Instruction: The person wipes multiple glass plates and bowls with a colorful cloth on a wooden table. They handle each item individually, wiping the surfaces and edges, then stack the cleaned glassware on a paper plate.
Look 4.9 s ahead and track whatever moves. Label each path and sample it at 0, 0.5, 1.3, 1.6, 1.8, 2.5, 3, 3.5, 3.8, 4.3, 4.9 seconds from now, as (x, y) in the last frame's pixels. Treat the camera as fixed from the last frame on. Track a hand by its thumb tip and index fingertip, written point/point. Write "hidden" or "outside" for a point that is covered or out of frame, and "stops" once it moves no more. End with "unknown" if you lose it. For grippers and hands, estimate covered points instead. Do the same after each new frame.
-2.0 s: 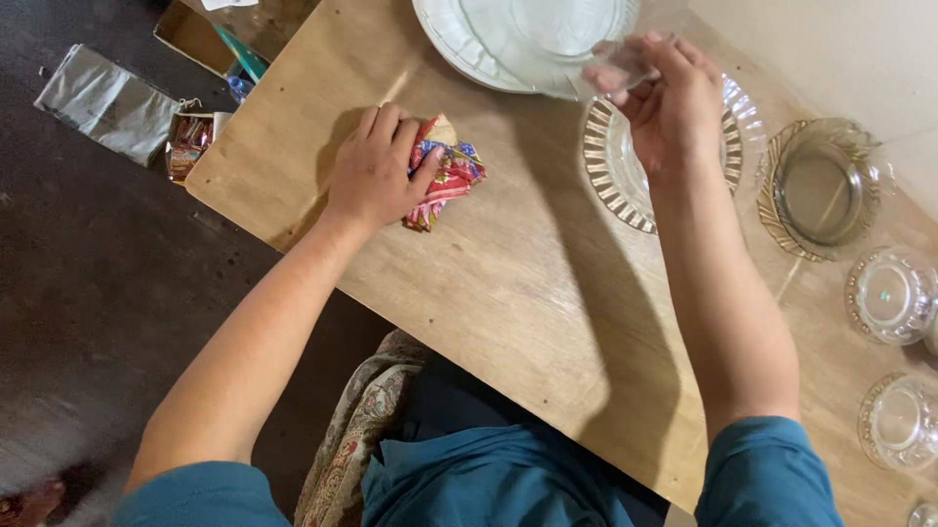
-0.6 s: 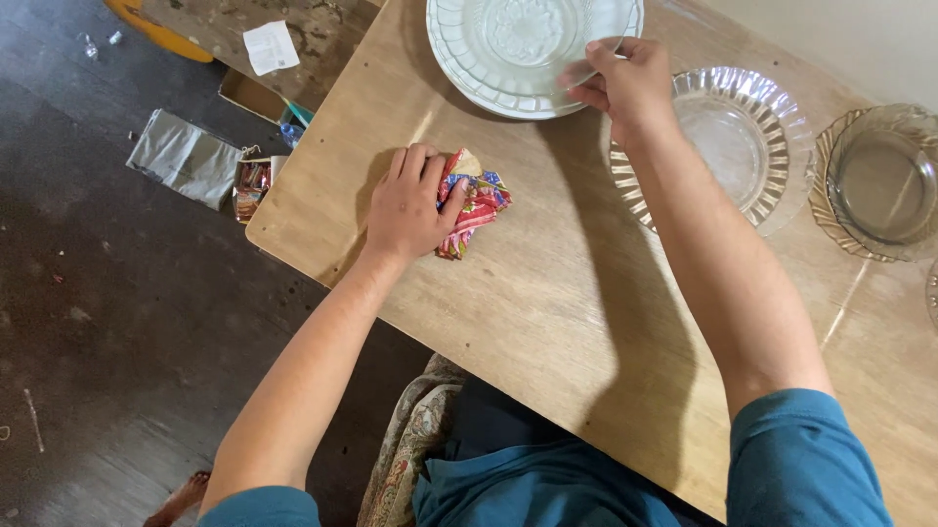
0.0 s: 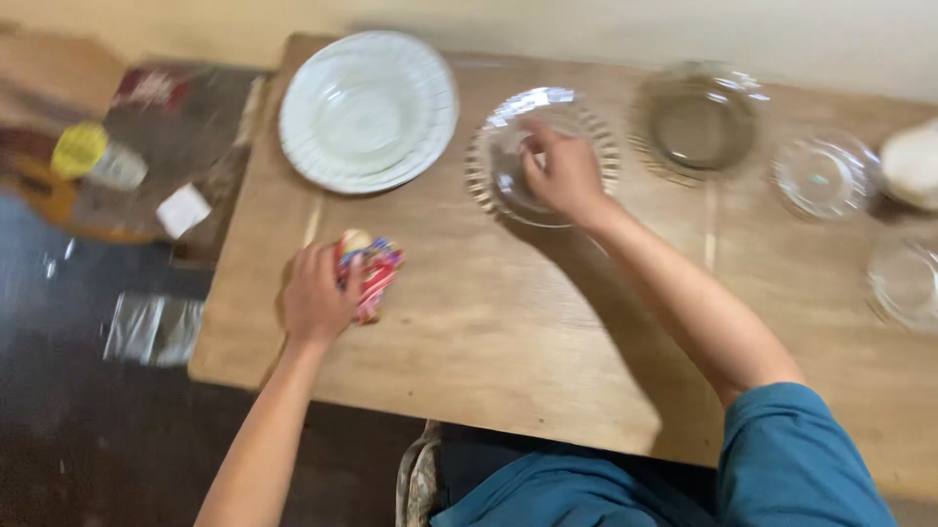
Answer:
clear glass plate with ribbed rim: (542, 157) (542, 157) (556, 175) (586, 222) (610, 253) (774, 314) (782, 318) (772, 315) (767, 317) (761, 315) (767, 320)
colorful red patterned cloth: (368, 274) (471, 262) (512, 247) (538, 297) (547, 296) (737, 285) (772, 306) (765, 301) (749, 301) (747, 305) (731, 295)
left hand: (360, 260)/(340, 258) (465, 252)/(446, 249) (518, 223)/(506, 218) (557, 278)/(540, 269) (559, 267)/(548, 251) (771, 288)/(750, 246) (777, 310)/(786, 279) (764, 293)/(769, 268) (737, 267)/(747, 248) (708, 269)/(720, 248) (706, 263)/(716, 249)
right hand: (521, 152)/(519, 127) (633, 198)/(649, 175) (634, 204)/(628, 191) (666, 252)/(659, 232) (698, 275)/(691, 256) (850, 349)/(851, 329) (852, 362)/(885, 336) (836, 356)/(872, 328) (834, 363)/(869, 334) (850, 348)/(880, 329) (707, 318)/(714, 287)

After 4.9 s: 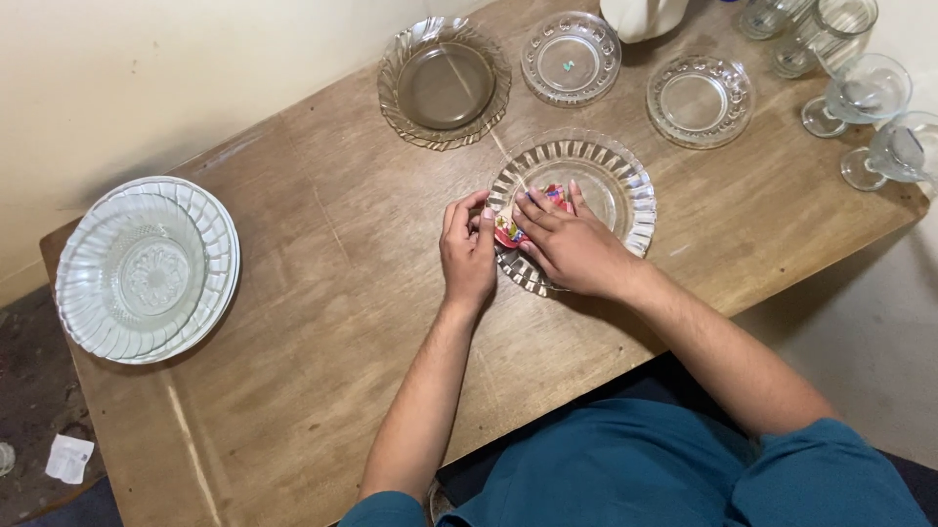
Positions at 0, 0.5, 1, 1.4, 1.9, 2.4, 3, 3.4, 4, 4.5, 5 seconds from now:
clear glass plate with ribbed rim: (572, 214) (565, 212) (559, 193) (561, 190) (563, 198) (567, 193) (566, 198) (568, 195) (566, 202) (570, 205) (571, 213)
colorful red patterned cloth: (533, 214) (566, 225) (529, 166) (534, 208) (574, 171) (529, 213) (570, 162) (512, 196) (568, 164) (541, 229) (564, 148)
right hand: (525, 249)/(516, 218) (575, 254)/(555, 240) (523, 208)/(499, 171) (531, 249)/(508, 223) (564, 202)/(546, 174) (526, 249)/(506, 213) (571, 182)/(585, 165) (517, 222)/(519, 206) (584, 184)/(581, 169) (546, 251)/(545, 240) (557, 170)/(569, 158)

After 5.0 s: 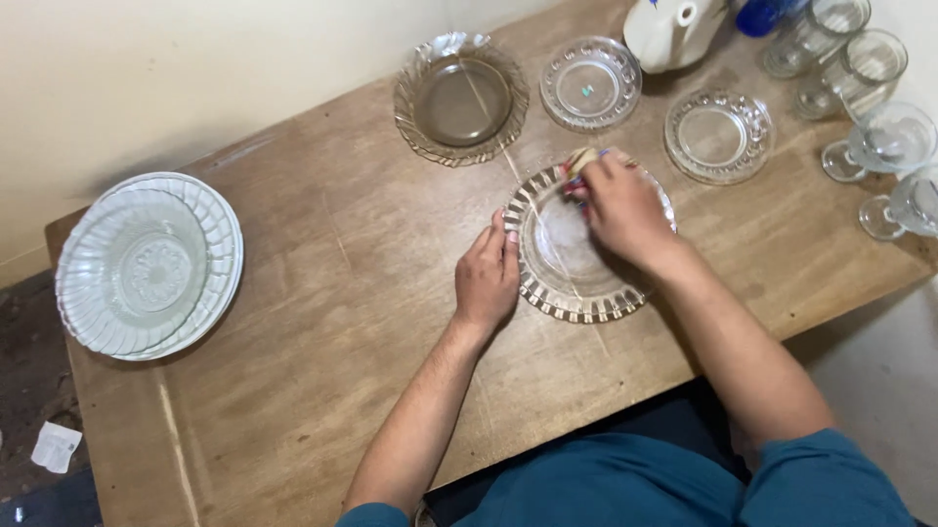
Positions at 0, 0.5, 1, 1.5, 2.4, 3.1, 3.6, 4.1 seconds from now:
clear glass plate with ribbed rim: (589, 239) (590, 251) (588, 243) (582, 236) (577, 230) (588, 231) (589, 243) (507, 270)
colorful red patterned cloth: (585, 171) (580, 264) (538, 195) (594, 248) (577, 248) (545, 235) (610, 231) (519, 241)
left hand: (514, 237)/(505, 210) (513, 243)/(508, 213) (509, 241)/(504, 213) (506, 239)/(500, 209) (501, 237)/(489, 211) (505, 235)/(499, 206) (508, 244)/(500, 216) (460, 287)/(443, 256)
right hand: (577, 193)/(589, 182) (586, 288)/(587, 275) (542, 217)/(547, 208) (600, 269)/(597, 251) (582, 265)/(587, 253) (546, 269)/(541, 253) (625, 251)/(640, 189) (537, 257)/(525, 194)

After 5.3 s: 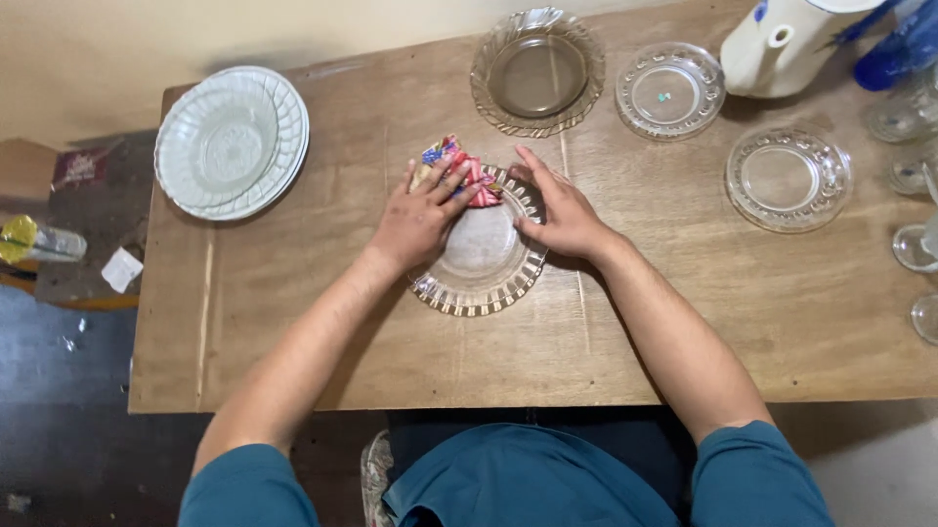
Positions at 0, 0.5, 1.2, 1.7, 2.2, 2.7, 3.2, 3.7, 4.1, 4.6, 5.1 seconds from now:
clear glass plate with ribbed rim: (476, 239) (469, 239) (470, 235) (475, 239) (465, 229) (449, 235) (456, 245) (469, 259) (471, 253) (485, 264) (478, 263)
colorful red patterned cloth: (460, 173) (413, 234) (496, 268) (494, 190) (426, 198) (403, 271) (495, 245) (434, 211) (414, 269) (511, 280) (477, 201)
left hand: (462, 211)/(480, 189) (431, 277)/(433, 249) (514, 321)/(516, 272) (538, 251)/(517, 191) (468, 251)/(443, 204) (447, 320)/(418, 276) (535, 302)/(512, 246) (482, 258)/(451, 211) (461, 321)/(428, 271) (551, 355)/(526, 280) (513, 256)/(489, 199)
right hand: (520, 229)/(519, 147) (517, 226)/(507, 156) (523, 225)/(516, 159) (528, 186)/(517, 166) (517, 201)/(514, 159) (502, 202)/(494, 168) (510, 197)/(495, 168) (519, 204)/(500, 181) (526, 200)/(509, 176) (533, 204)/(515, 182) (532, 202)/(516, 182)

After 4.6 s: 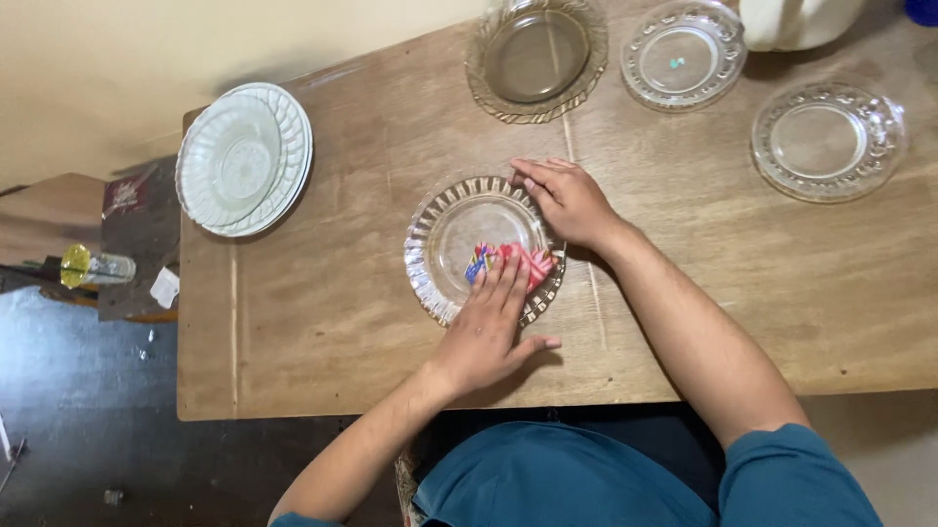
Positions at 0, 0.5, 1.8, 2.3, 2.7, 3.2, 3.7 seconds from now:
colorful red patterned cloth: (510, 266) (472, 187) (523, 227) (468, 209) (442, 255) (526, 282) (500, 201)
left hand: (556, 341)/(527, 265) (513, 241)/(485, 183) (567, 280)/(541, 218) (521, 250)/(481, 202) (481, 284)/(457, 256) (540, 316)/(541, 274) (530, 235)/(512, 192)

